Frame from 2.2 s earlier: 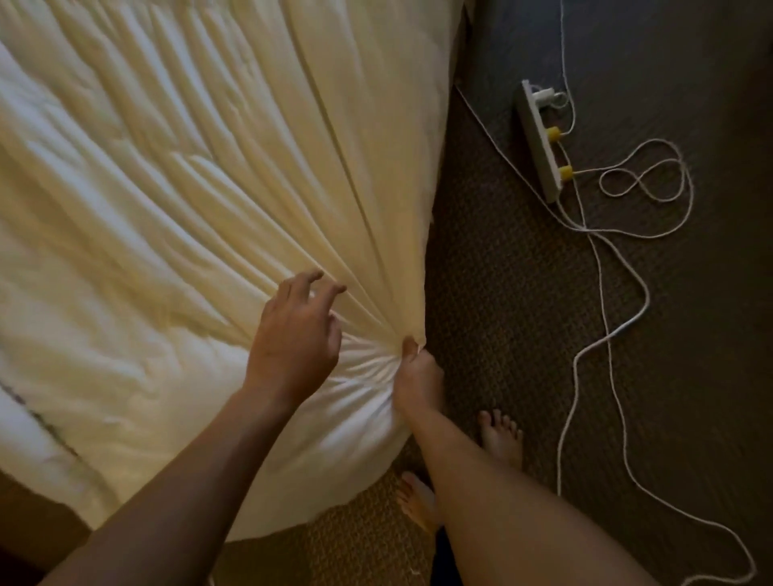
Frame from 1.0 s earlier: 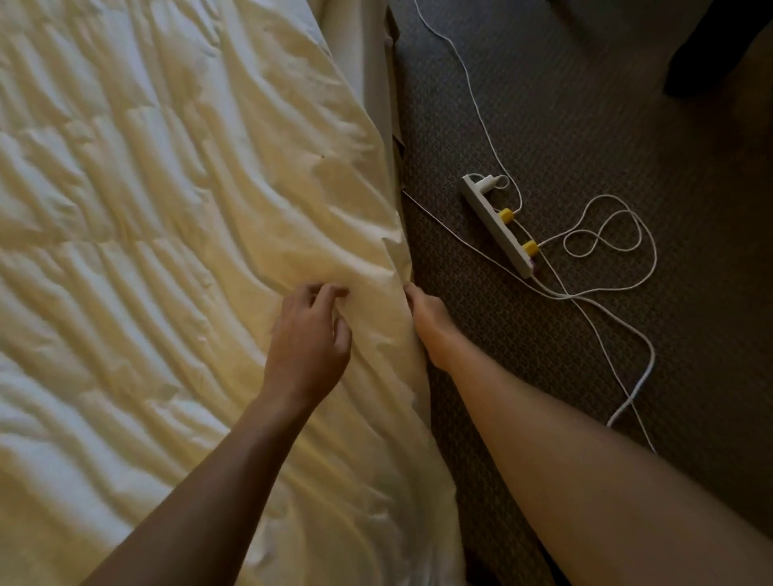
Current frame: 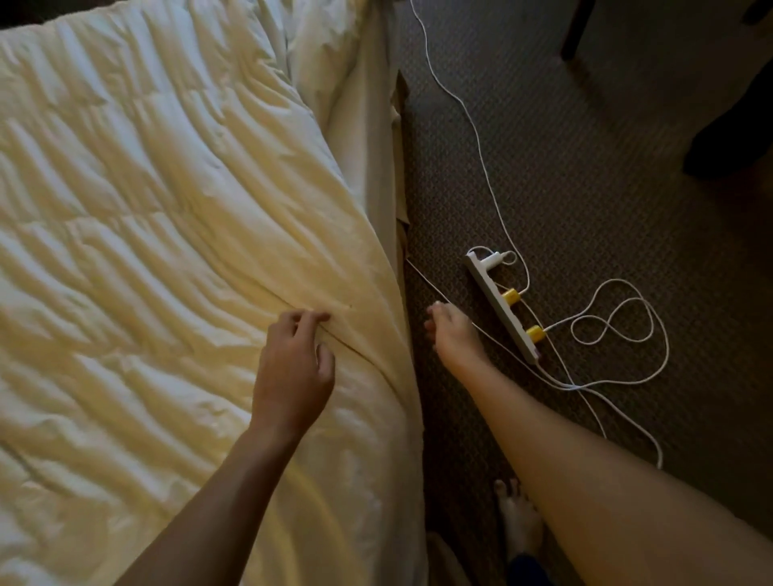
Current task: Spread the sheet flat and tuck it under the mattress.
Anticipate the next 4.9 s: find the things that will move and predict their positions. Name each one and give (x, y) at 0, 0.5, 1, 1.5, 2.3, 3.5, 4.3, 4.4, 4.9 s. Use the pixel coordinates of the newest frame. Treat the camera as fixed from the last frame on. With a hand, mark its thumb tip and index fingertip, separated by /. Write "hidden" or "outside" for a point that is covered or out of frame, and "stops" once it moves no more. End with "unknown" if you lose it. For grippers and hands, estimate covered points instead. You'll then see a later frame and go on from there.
white quilted duvet: (181, 302) (158, 215) (164, 182) (190, 159) (175, 75) (178, 0) outside outside outside
left hand: (320, 346)/(326, 314) (285, 255)/(281, 237) (273, 225)/(284, 218) (299, 212)/(312, 196) (305, 101)/(307, 92) (315, 36)/(320, 31) outside outside outside
right hand: (436, 299)/(422, 314) (309, 243)/(305, 265) (365, 190)/(366, 226) (447, 176)/(443, 201) (351, 52)/(350, 96) outside/(437, 21) outside outside outside

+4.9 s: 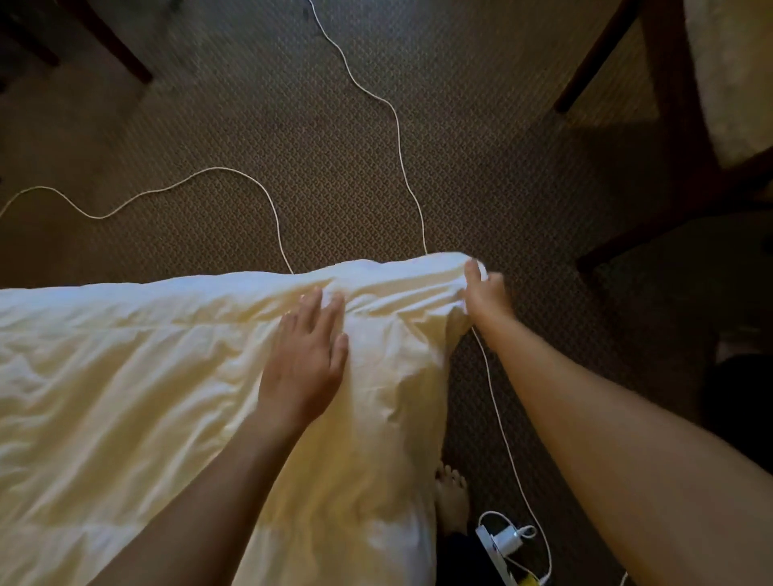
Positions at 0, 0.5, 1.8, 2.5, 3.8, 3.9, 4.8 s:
white quilted duvet: (181, 417) (198, 428) outside outside outside outside outside
left hand: (342, 333)/(337, 297) (346, 332)/(337, 296) (114, 411)/(86, 378) (223, 551)/(194, 508) outside outside outside
right hand: (467, 258)/(474, 279) (445, 356)/(444, 380) (148, 392)/(131, 350) (266, 448)/(249, 394) (68, 575)/(68, 497) (13, 584)/outside (187, 582)/(168, 521)

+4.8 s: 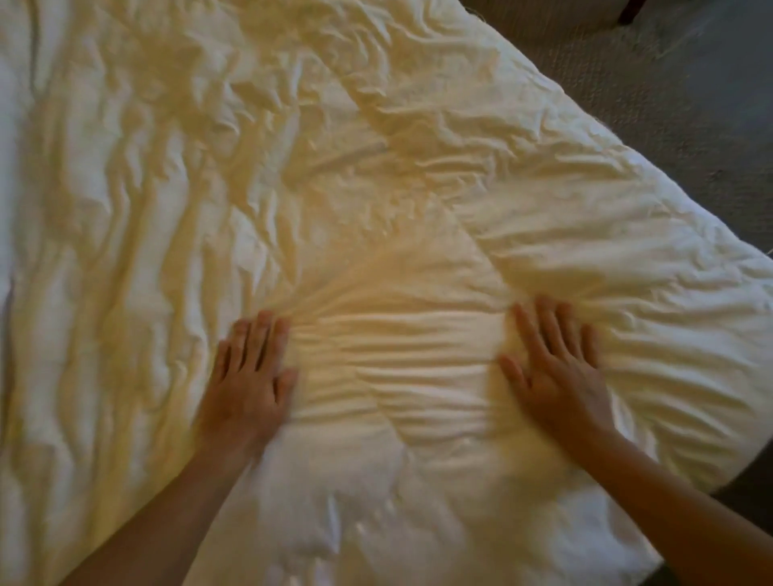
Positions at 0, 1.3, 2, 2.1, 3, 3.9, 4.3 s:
white quilted duvet: (326, 254) (151, 459) (89, 315) (75, 296) (95, 434) outside outside
left hand: (289, 372)/(278, 328) outside (35, 429)/(8, 395) (68, 398)/(61, 351) outside/(15, 560) outside outside
right hand: (507, 357)/(527, 309) (435, 538)/(475, 461) (208, 352)/(249, 303) (120, 355)/(134, 301) (279, 490)/(308, 434) outside outside

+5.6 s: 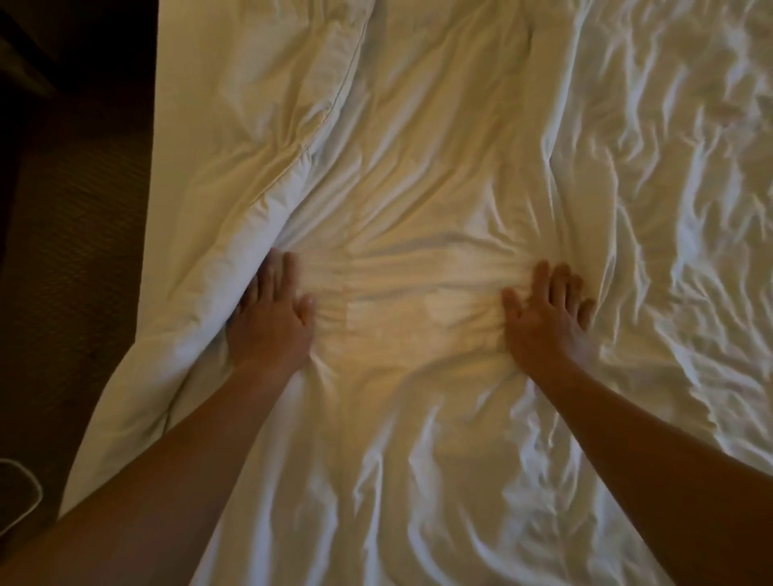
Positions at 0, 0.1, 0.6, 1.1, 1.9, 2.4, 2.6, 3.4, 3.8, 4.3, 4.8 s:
white quilted duvet: (483, 242) (489, 237) (495, 366) (529, 524) outside (184, 571) outside hidden outside outside hidden
left hand: (303, 298)/(284, 258) (314, 316)/(285, 277) (266, 563)/(243, 504) outside outside (65, 545)/(76, 486) outside/(46, 552) outside outside outside outside
right hand: (511, 291)/(548, 266) (502, 301)/(536, 268) (546, 503)/(566, 449) outside outside outside outside outside outside outside outside

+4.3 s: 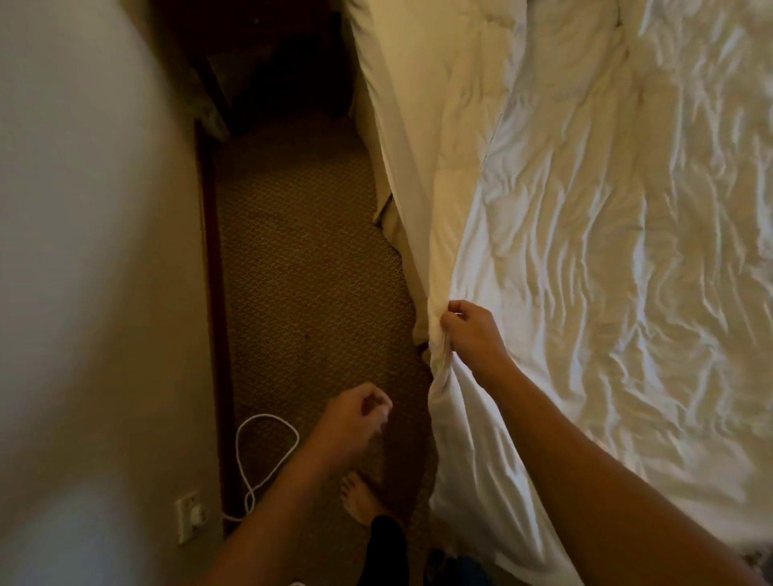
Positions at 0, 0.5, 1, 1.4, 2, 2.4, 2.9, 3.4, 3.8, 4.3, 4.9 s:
white quilted duvet: (616, 260) outside outside (743, 30) outside outside outside outside outside outside outside
left hand: (385, 406)/(391, 410) (472, 245)/(509, 238) (516, 201)/(508, 195) (522, 174)/(510, 170) (514, 67)/(486, 58) (571, 4)/(554, 15) outside outside outside outside outside
right hand: (445, 315)/(435, 314) (478, 303)/(467, 311) (554, 279)/(554, 281) (509, 180)/(526, 174) (542, 173)/(525, 161) (549, 27)/(528, 41) (558, 50)/(529, 58) outside outside outside outside

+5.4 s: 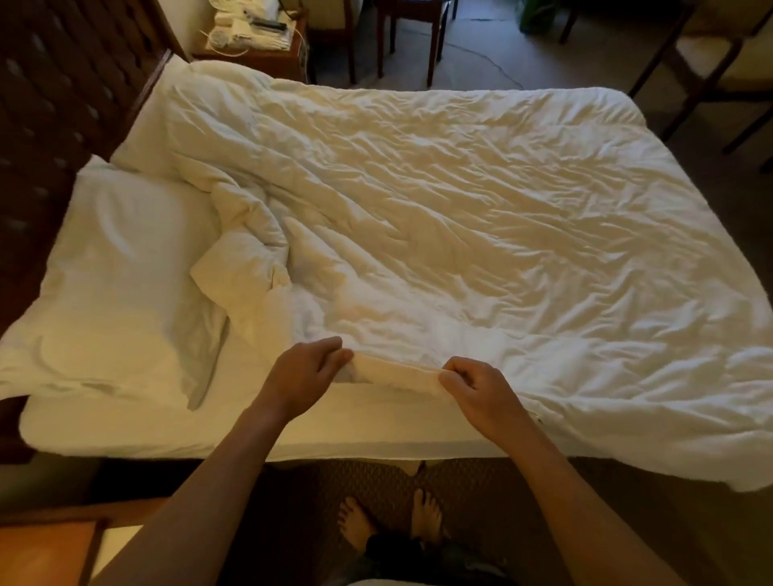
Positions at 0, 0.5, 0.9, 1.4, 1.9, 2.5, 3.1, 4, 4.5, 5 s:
white quilted duvet: (477, 254) (459, 264) (421, 260) (315, 254) (271, 264) (247, 258) (201, 250) (57, 214) (59, 278) (124, 304)
left hand: (348, 348)/(329, 369) (314, 365)/(303, 391) (261, 340)/(241, 368) (212, 357)/(195, 377) (159, 331)/(125, 364) (86, 330)/(90, 352) (65, 383)/(58, 353) outside outside (44, 462)/(59, 458)
right hand: (442, 375)/(448, 393) (361, 378)/(368, 395) (355, 364)/(362, 381) (253, 367)/(251, 382) (170, 373)/(181, 351) (192, 332)/(185, 352) (85, 331)/(89, 346) outside outside outside

